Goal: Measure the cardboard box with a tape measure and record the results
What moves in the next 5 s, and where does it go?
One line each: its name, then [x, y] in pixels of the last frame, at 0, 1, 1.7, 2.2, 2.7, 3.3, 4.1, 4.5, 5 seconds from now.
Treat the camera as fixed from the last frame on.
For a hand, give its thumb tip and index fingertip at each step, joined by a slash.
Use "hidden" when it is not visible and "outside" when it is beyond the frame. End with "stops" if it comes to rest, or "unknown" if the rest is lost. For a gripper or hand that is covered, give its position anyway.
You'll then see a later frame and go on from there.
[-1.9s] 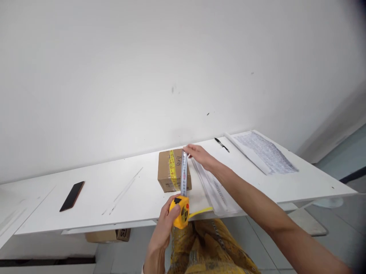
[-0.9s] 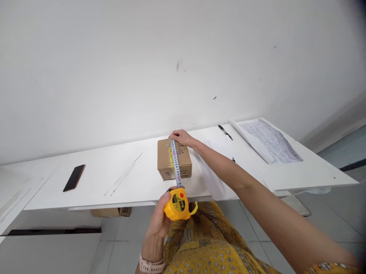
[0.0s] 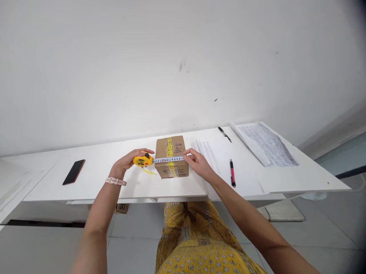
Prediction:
yellow tape measure: [144, 161] [150, 190] [149, 178] [165, 169] [166, 167] [167, 172] [165, 213] [200, 200] [230, 146]
cardboard box with yellow tape: [171, 156] [171, 156] [170, 155] [168, 146] [168, 146] [168, 144] [166, 149] stops
left hand: [146, 154]/[153, 153] [153, 192]/[161, 178] [147, 170]/[151, 167] [165, 163]/[165, 159] [166, 160]/[167, 157] [168, 167]/[168, 163] [167, 213]/[166, 196] [205, 210]/[196, 174] [231, 152]/[234, 143]
right hand: [183, 156]/[183, 158] [187, 165]/[191, 168] [174, 160]/[174, 147] [172, 133]/[170, 130] [173, 133]/[165, 131] [173, 130]/[166, 130] [193, 162]/[186, 152] [210, 190]/[203, 184] [236, 159]/[238, 157]

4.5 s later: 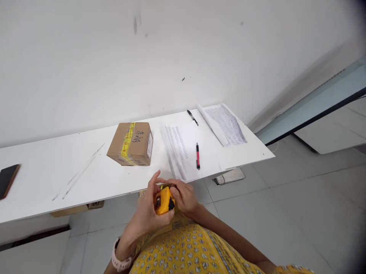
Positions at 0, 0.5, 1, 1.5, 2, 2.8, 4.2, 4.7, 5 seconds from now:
yellow tape measure: [164, 201] [194, 135] [175, 143] stops
red and black pen: [198, 156] [198, 156] [203, 157] [205, 152] [201, 150] stops
left hand: [170, 209]/[160, 172] [195, 141]/[198, 132] [180, 157]/[182, 146] [193, 181]/[192, 170] [194, 181]/[190, 167] [187, 177]/[192, 163] [189, 177]/[193, 162] [187, 177]/[193, 163] [186, 177]/[192, 163]
right hand: [175, 186]/[167, 181] [199, 147]/[202, 144] [203, 148]/[198, 144] [198, 149]/[193, 153] [189, 149]/[191, 150] [189, 152]/[195, 156] stops

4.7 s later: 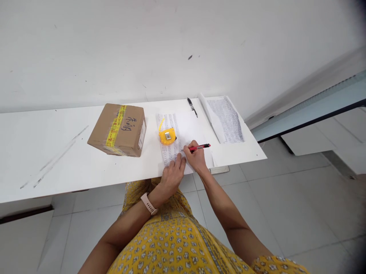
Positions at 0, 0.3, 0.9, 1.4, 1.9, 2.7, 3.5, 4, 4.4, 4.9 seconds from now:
yellow tape measure: [168, 136] [168, 136] [168, 136] [168, 136] [168, 136] [116, 185] [98, 179] [110, 184] [108, 183] [20, 161]
red and black pen: [196, 148] [197, 147] [197, 147] [198, 147] [183, 150] [160, 207] stops
left hand: [178, 171]/[185, 158] [177, 171]/[184, 158] [177, 172]/[186, 158] [177, 172]/[186, 157] [179, 177]/[184, 161] [109, 210]/[111, 174] [74, 195]/[97, 178] [87, 197]/[107, 176] [88, 193]/[108, 179] outside/[37, 144]
right hand: [185, 147]/[190, 151] [186, 146]/[190, 151] [186, 146]/[191, 151] [188, 145]/[192, 150] [178, 141]/[173, 131] [127, 198]/[114, 173] [106, 93]/[122, 101] [107, 109]/[121, 112] [108, 108]/[121, 111] [127, 134]/[137, 141]

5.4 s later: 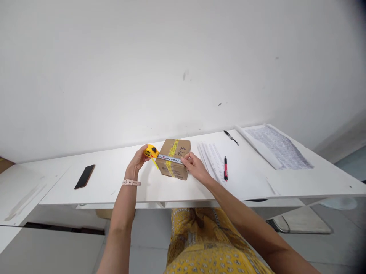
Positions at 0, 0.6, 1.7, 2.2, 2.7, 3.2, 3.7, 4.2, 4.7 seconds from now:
yellow tape measure: [152, 152] [152, 153] [147, 184] [168, 165] [170, 166] [172, 172] [172, 172] [162, 205] [230, 205]
cardboard box with yellow tape: [173, 158] [173, 158] [174, 154] [174, 148] [174, 147] [174, 146] [174, 147] [178, 149] [178, 149]
left hand: [148, 145]/[150, 148] [149, 146]/[152, 149] [142, 181]/[148, 172] [167, 161]/[171, 155] [167, 161]/[172, 156] [172, 170]/[174, 162] [172, 170]/[174, 162] [164, 209]/[163, 190] [236, 220]/[229, 177]
right hand: [181, 158]/[186, 162] [181, 158]/[186, 164] [178, 156]/[175, 144] [180, 143]/[175, 128] [180, 141]/[172, 131] [180, 140]/[172, 132] [180, 139]/[173, 131] [191, 171]/[187, 153] [243, 192]/[230, 187]

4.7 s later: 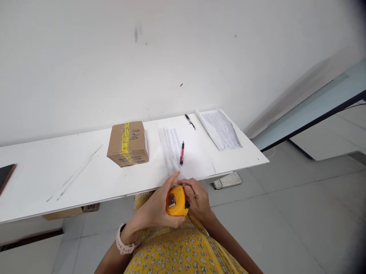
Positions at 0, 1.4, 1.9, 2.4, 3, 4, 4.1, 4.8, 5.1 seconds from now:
yellow tape measure: [177, 202] [169, 146] stops
red and black pen: [182, 153] [196, 159] [197, 157] stops
left hand: [180, 218]/[178, 173] [189, 183]/[194, 172] [188, 179]/[195, 173] [187, 179]/[189, 173] stops
right hand: [189, 187]/[179, 182] [188, 154]/[186, 156] [186, 157]/[192, 161] stops

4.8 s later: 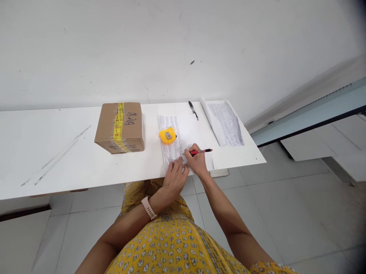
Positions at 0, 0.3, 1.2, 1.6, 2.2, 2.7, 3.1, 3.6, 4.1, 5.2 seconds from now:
yellow tape measure: [168, 135] [168, 135] [168, 135] [171, 141] [128, 186] [113, 177] [118, 181] [109, 187] [38, 142] [66, 139]
red and black pen: [198, 152] [199, 152] [189, 150] [185, 150] stops
left hand: [183, 172]/[185, 165] [182, 172]/[185, 165] [183, 167]/[181, 159] [176, 148]/[169, 128] [134, 194]/[124, 164] [89, 180]/[113, 172] [96, 181]/[118, 173] [90, 190]/[111, 177] [33, 127]/[47, 132] [58, 130]/[77, 130]

